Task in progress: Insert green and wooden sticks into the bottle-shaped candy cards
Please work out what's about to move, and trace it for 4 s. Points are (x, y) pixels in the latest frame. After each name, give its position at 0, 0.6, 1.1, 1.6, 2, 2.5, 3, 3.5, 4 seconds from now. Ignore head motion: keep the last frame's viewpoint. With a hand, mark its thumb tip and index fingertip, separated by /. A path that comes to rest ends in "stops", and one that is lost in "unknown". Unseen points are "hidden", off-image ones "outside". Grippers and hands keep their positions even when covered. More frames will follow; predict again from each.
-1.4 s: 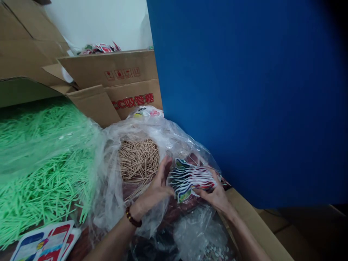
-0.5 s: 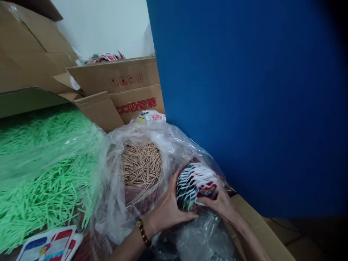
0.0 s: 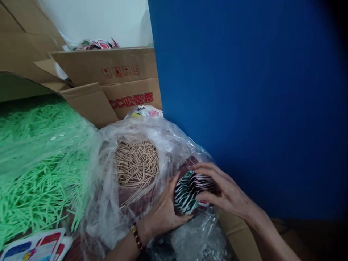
stack of filled candy pouches: (193, 192) (192, 193) (189, 195) (191, 193) (192, 193) (194, 192) (194, 188) (197, 184) (198, 184)
single green stick: hidden hidden hidden hidden hidden hidden hidden (248, 193) (240, 201)
left hand: (191, 214)/(178, 172) (190, 214)/(180, 174) (193, 213)/(185, 175) (192, 213)/(186, 176) (192, 213)/(186, 177) (191, 213)/(188, 178) (192, 206)/(188, 175) (189, 197)/(185, 173) (188, 197)/(181, 173)
right hand: (201, 198)/(196, 175) (194, 190)/(190, 178) (194, 186)/(188, 180) (196, 180)/(191, 177) (196, 174)/(191, 178) (203, 176)/(197, 175) (204, 170)/(198, 170) (274, 214)/(274, 215) (252, 212)/(251, 213)

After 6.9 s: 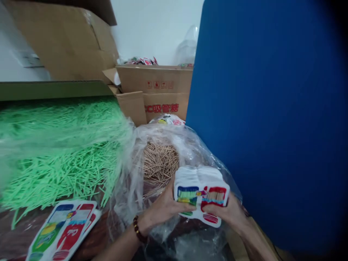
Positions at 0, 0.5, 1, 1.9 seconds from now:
stack of filled candy pouches: (201, 194) (113, 198) outside outside
left hand: (194, 211)/(188, 178) (52, 244)/(52, 243) outside unknown
right hand: (202, 206)/(204, 183) (116, 200)/(129, 173) outside outside

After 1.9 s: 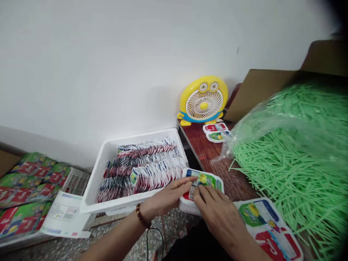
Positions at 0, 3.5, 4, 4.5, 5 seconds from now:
green and red bottle-shaped candy card: (268, 229) (268, 229) (268, 229) (271, 230) outside

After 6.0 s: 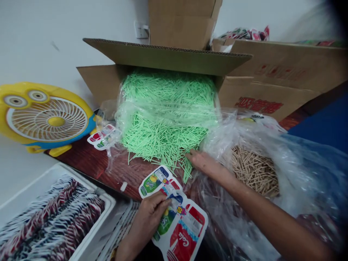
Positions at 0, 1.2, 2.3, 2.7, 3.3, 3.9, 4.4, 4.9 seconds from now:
green and red bottle-shaped candy card: (179, 227) (175, 223) (178, 226) (177, 225) (179, 228) (183, 230) (185, 233) (185, 220)
bunch of green sticks: hidden (184, 165) (186, 167) (187, 169) (187, 169) (194, 171) (193, 187) (175, 198)
left hand: (170, 200)/(162, 214) (166, 201)/(161, 212) (167, 203)/(162, 215) (167, 204)/(162, 214) (169, 207)/(164, 217) (172, 200)/(165, 211) (175, 199)/(170, 210) (176, 191)/(175, 194)
right hand: (193, 159)/(188, 159) (182, 154)/(181, 157) (186, 149)/(187, 155) (186, 160)/(186, 158) (185, 162)/(183, 161) (195, 165)/(192, 165) (191, 184)/(188, 182) (184, 202)/(174, 173)

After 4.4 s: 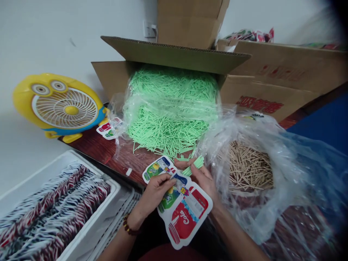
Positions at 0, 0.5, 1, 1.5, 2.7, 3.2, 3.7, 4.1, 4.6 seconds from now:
green and red bottle-shaped candy card: (183, 208) (183, 197) (184, 181) (187, 179) (195, 190) (207, 211) (220, 216) (216, 216) (214, 214)
bunch of green sticks: (192, 167) (176, 178) (176, 174) (178, 170) (187, 178) hidden hidden hidden hidden
left hand: (175, 180)/(171, 189) (177, 173)/(176, 177) (179, 173)/(179, 169) (183, 175)/(182, 167) (199, 185)/(193, 176) (214, 196)/(209, 196) (230, 203)/(222, 207) (226, 202)/(219, 207) (225, 202)/(218, 206)
right hand: (191, 165)/(188, 164) (183, 179)/(176, 157) (186, 168)/(186, 172) (189, 166)/(191, 171) (205, 178)/(205, 182) (219, 192)/(220, 197) (258, 172)/(253, 174) (263, 176)/(258, 175) (263, 174)/(255, 170)

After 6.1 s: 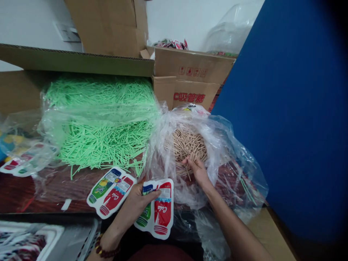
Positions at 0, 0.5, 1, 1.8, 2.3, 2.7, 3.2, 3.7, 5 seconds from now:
green and red bottle-shaped candy card: (154, 207) (168, 201) (169, 198) (165, 186) (165, 177) (158, 177) (157, 175) (159, 178) (154, 179)
bunch of wooden-colored sticks: (190, 162) (194, 158) (189, 163) (174, 177) (172, 171) (170, 168) (168, 170) (171, 170) (162, 173)
left hand: (161, 190)/(161, 194) (176, 185)/(175, 188) (176, 182)/(176, 179) (171, 173)/(171, 176) (169, 168)/(162, 174) (163, 168)/(158, 166) (161, 169)/(159, 170) (162, 168)/(159, 171) (162, 173)/(159, 174)
right hand: (189, 159)/(187, 160) (193, 155)/(192, 154) (186, 164)/(184, 162) (178, 168)/(170, 157) (176, 170)/(175, 161) (169, 174)/(168, 167) (169, 175)/(169, 171) (168, 175)/(166, 169) (170, 172)/(168, 174)

